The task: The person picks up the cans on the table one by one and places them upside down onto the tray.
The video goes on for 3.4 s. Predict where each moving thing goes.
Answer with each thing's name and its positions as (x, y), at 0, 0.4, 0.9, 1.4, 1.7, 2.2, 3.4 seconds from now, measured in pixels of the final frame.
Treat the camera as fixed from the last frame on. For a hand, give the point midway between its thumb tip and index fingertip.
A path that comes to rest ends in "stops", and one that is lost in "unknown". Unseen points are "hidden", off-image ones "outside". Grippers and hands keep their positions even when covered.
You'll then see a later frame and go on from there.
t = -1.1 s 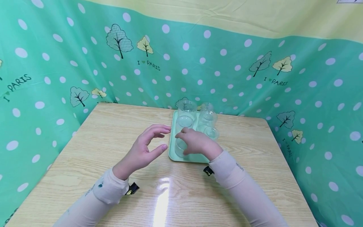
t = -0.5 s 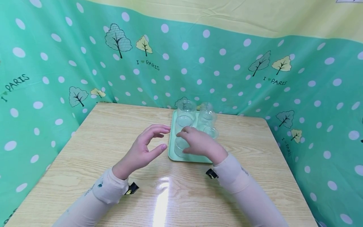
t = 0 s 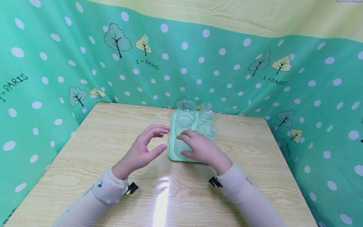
right hand: (177, 146) (175, 150) (174, 153) (175, 153) (176, 153) (179, 152) (188, 143)

